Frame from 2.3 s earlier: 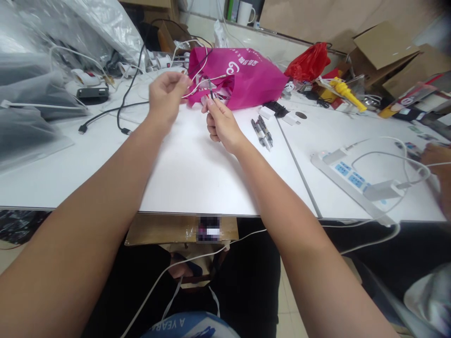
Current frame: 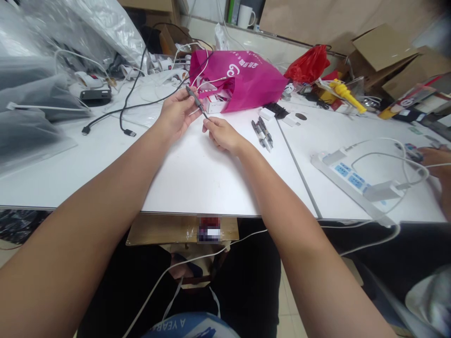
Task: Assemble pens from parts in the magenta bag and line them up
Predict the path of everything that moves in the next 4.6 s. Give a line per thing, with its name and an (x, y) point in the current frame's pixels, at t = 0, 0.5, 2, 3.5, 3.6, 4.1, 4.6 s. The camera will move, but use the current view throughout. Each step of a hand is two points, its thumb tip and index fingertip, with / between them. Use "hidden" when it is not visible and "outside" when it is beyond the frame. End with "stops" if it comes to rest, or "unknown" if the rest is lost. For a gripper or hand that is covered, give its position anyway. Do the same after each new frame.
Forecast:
grey gel pen: (198, 103) (205, 106) (207, 105) (220, 114) (218, 111) (215, 110) (218, 116)
left hand: (197, 98)/(195, 90) (207, 102)/(205, 99) (207, 96)/(199, 96) (224, 116)/(220, 125) (222, 117)/(217, 123) (216, 115)/(209, 123) (219, 120)/(209, 125)
right hand: (202, 118)/(205, 129) (201, 113)/(205, 126) (200, 96)/(206, 121) (215, 92)/(220, 112) (210, 97)/(221, 115) (211, 92)/(221, 114) (215, 93)/(222, 116)

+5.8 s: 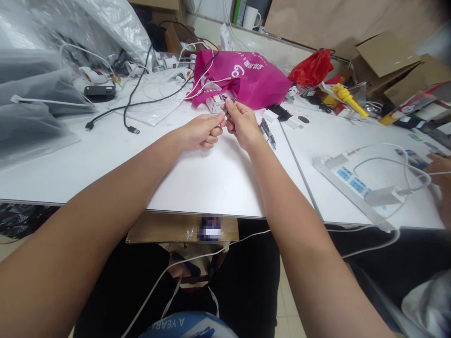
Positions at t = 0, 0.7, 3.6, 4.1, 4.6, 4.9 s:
grey gel pen: (225, 115) (223, 116) (205, 96) (205, 98) (206, 95) (204, 102)
left hand: (233, 109)/(220, 126) (229, 119)/(225, 128) (211, 105)/(212, 113) (208, 106)/(208, 115) (209, 92)/(210, 108) (205, 95)/(210, 103)

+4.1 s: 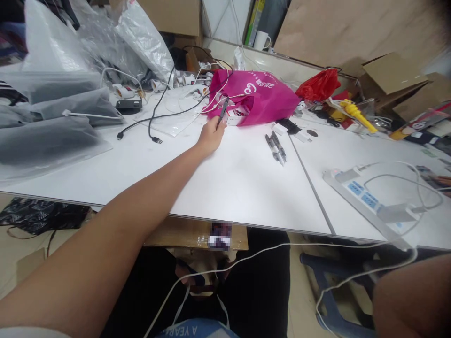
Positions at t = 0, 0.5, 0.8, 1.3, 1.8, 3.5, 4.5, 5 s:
grey gel pen: (222, 113) (223, 112) (222, 118) (223, 130) (224, 134) (219, 135) (213, 134) (215, 133)
bunch of grey pens: (276, 147) (276, 147) (276, 147) (276, 147) (276, 147) (246, 130) (272, 141) (274, 146)
left hand: (224, 120)/(223, 128) (226, 108)/(226, 122) (222, 111)/(227, 117) (214, 110)/(221, 115) (218, 103)/(224, 118) (231, 113)/(228, 127) (229, 114)/(217, 125) (223, 119)/(222, 126)

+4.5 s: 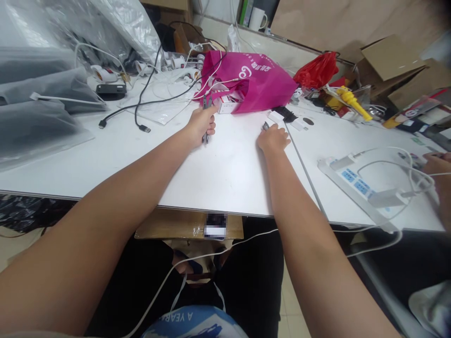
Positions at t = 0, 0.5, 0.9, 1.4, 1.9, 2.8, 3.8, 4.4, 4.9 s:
grey gel pen: (205, 120) (207, 120) (209, 111) (221, 113) (249, 126) (257, 134) stops
grey gel pen: (209, 118) (210, 121) (211, 114) (218, 114) (216, 123) (219, 121) (220, 113) (222, 115) (224, 116)
bunch of grey pens: (268, 130) (270, 134) (272, 138) stops
left hand: (223, 99)/(210, 112) (216, 105)/(215, 112) (206, 87)/(220, 102) (217, 96)/(225, 108) (208, 87)/(212, 103) (221, 92)/(222, 110) (216, 94)/(219, 102) (224, 99)/(222, 107) (227, 100)/(223, 110)
right hand: (267, 133)/(274, 128) (264, 121)/(269, 117) (203, 116)/(215, 128) (215, 108)/(222, 124) (253, 130)/(254, 131) (216, 118)/(224, 129) (219, 120)/(220, 127) (218, 114)/(220, 127) (220, 115)/(222, 128)

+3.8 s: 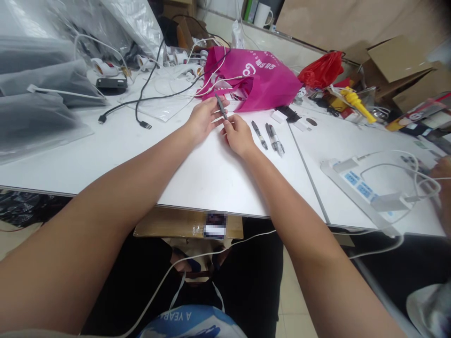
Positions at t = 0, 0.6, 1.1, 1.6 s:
left hand: (218, 91)/(222, 99) (227, 96)/(225, 105) (230, 98)/(226, 107) (226, 90)/(219, 103)

